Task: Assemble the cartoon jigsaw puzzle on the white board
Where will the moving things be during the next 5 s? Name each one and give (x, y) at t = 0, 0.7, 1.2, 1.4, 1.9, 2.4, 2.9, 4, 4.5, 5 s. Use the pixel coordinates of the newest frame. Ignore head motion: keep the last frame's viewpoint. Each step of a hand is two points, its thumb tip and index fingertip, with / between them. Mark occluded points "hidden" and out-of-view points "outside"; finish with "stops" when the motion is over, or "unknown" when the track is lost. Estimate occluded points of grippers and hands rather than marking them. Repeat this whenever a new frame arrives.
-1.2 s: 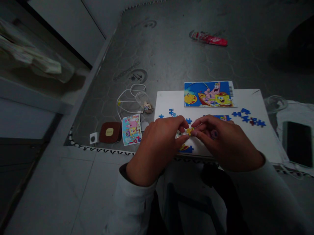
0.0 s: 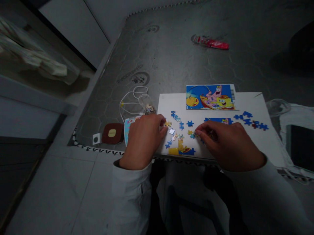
yellow and blue jigsaw piece: (190, 133) (190, 133) (190, 133) (190, 133) (190, 133) (190, 133) (190, 135) (188, 136) stops
left hand: (166, 127)/(164, 124) (169, 131)/(172, 130) (172, 130)/(172, 130) (172, 130)/(172, 130) (177, 133)/(175, 130) (178, 130)/(175, 130) (177, 130)/(174, 130) (187, 140)/(183, 136) (184, 134)/(184, 136) (183, 137)/(181, 138)
right hand: (200, 132)/(198, 134) (201, 132)/(199, 134) (202, 132)/(200, 133) (203, 131)/(202, 132) (200, 133)/(199, 136) (197, 137)/(191, 128) (196, 138)/(192, 132) (194, 135)/(191, 133) (193, 136)/(191, 135) (193, 137)/(188, 135)

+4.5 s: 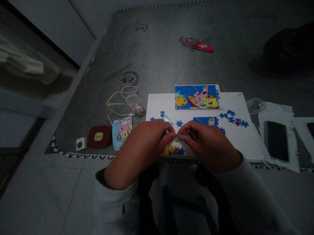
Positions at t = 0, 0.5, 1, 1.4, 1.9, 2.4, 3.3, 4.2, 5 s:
yellow and blue jigsaw piece: (177, 137) (176, 139) (174, 143) (176, 141) (176, 140) (177, 143) (177, 144) (180, 146) (180, 143)
left hand: (173, 134)/(173, 136) (172, 137)/(170, 139) (169, 142)/(166, 146) (174, 138)/(170, 140) (172, 140)/(170, 143) (171, 140)/(170, 142) (174, 148)/(169, 147) stops
right hand: (182, 136)/(180, 135) (182, 137)/(177, 136) (178, 138)/(175, 141) (180, 139)/(175, 137) (182, 139)/(179, 139) (182, 143)/(181, 143) (184, 140)/(187, 146) (186, 139)/(186, 142) (187, 138)/(183, 142)

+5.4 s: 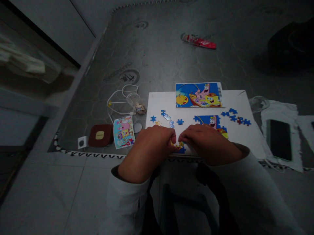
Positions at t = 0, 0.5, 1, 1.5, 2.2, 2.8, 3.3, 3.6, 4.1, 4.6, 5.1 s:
yellow and blue jigsaw piece: (181, 144) (181, 144) hidden hidden (178, 134) stops
left hand: (175, 145)/(171, 142) (174, 145)/(171, 142) (174, 144)/(170, 143) (175, 145)/(171, 142) (158, 129)/(154, 131) (154, 125)/(152, 123) (158, 128)/(158, 126) (161, 133)/(162, 128) (159, 133)/(161, 130) (158, 139)/(159, 136) (158, 143)/(156, 138)
right hand: (189, 140)/(180, 142) (190, 142)/(179, 140) (186, 138)/(177, 143) (188, 134)/(181, 139) (186, 129)/(181, 130) (185, 133)/(183, 131) (187, 129)/(181, 127) (184, 134)/(182, 127) stops

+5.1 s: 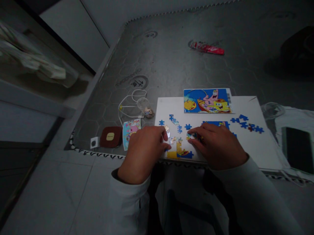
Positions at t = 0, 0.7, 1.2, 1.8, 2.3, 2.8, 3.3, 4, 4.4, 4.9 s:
yellow jigsaw piece: hidden hidden (164, 128) (168, 131) (167, 128) (170, 131) (183, 137) (184, 146) (185, 148) (186, 138)
left hand: (166, 147)/(164, 141) (164, 137)/(166, 134) (166, 131)/(162, 128) (166, 132)/(164, 131) (166, 131)/(166, 126) (168, 134)/(169, 131) (180, 138)/(178, 140) (179, 143)/(178, 146) (178, 150)/(176, 149) (183, 140)/(180, 140)
right hand: (192, 138)/(189, 132) (192, 138)/(190, 132) (192, 138)/(188, 132) (194, 136)/(190, 132) (193, 136)/(191, 132) (193, 136)/(191, 133) (190, 137)/(187, 136) (189, 142)/(190, 146) (188, 143)/(192, 148) (193, 135)/(193, 138)

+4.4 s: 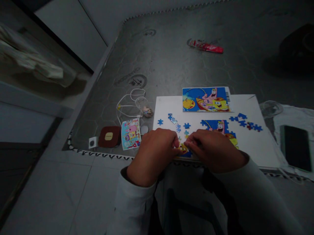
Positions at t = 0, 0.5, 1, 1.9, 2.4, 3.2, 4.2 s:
yellow jigsaw piece: (184, 148) (185, 137) (184, 137) (184, 144) (182, 147) stops
left hand: (177, 150)/(175, 148) (181, 139)/(178, 139) (182, 133)/(185, 135) (180, 141)/(178, 144) (178, 149)/(174, 149) (177, 147)/(173, 149) (166, 143)/(163, 136)
right hand: (187, 142)/(191, 147) (192, 134)/(191, 137) (187, 138)/(186, 139) (188, 142)/(190, 147) (189, 143)/(190, 148) (186, 143)/(185, 143) (190, 149)/(192, 147)

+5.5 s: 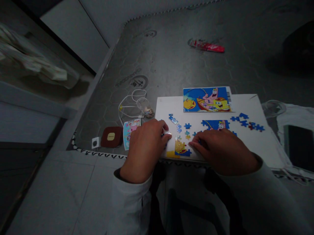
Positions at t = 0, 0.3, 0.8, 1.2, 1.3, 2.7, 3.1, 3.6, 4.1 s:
glossy patterned jigsaw piece: (167, 133) (169, 134) (171, 136) (183, 136) (184, 136) (182, 139) (181, 140) (181, 139) (181, 142)
left hand: (168, 134)/(166, 130) (167, 139)/(169, 131) (169, 140)/(170, 137) (179, 137)/(184, 133) (180, 138)/(184, 132) (179, 148)/(175, 144) stops
right hand: (193, 142)/(197, 146) (193, 142)/(197, 146) (192, 142)/(195, 145) (189, 140)/(189, 142) (189, 140)/(189, 142) (186, 139)/(187, 142) (187, 139)/(187, 142) (186, 138)/(187, 141) (193, 143)/(195, 150)

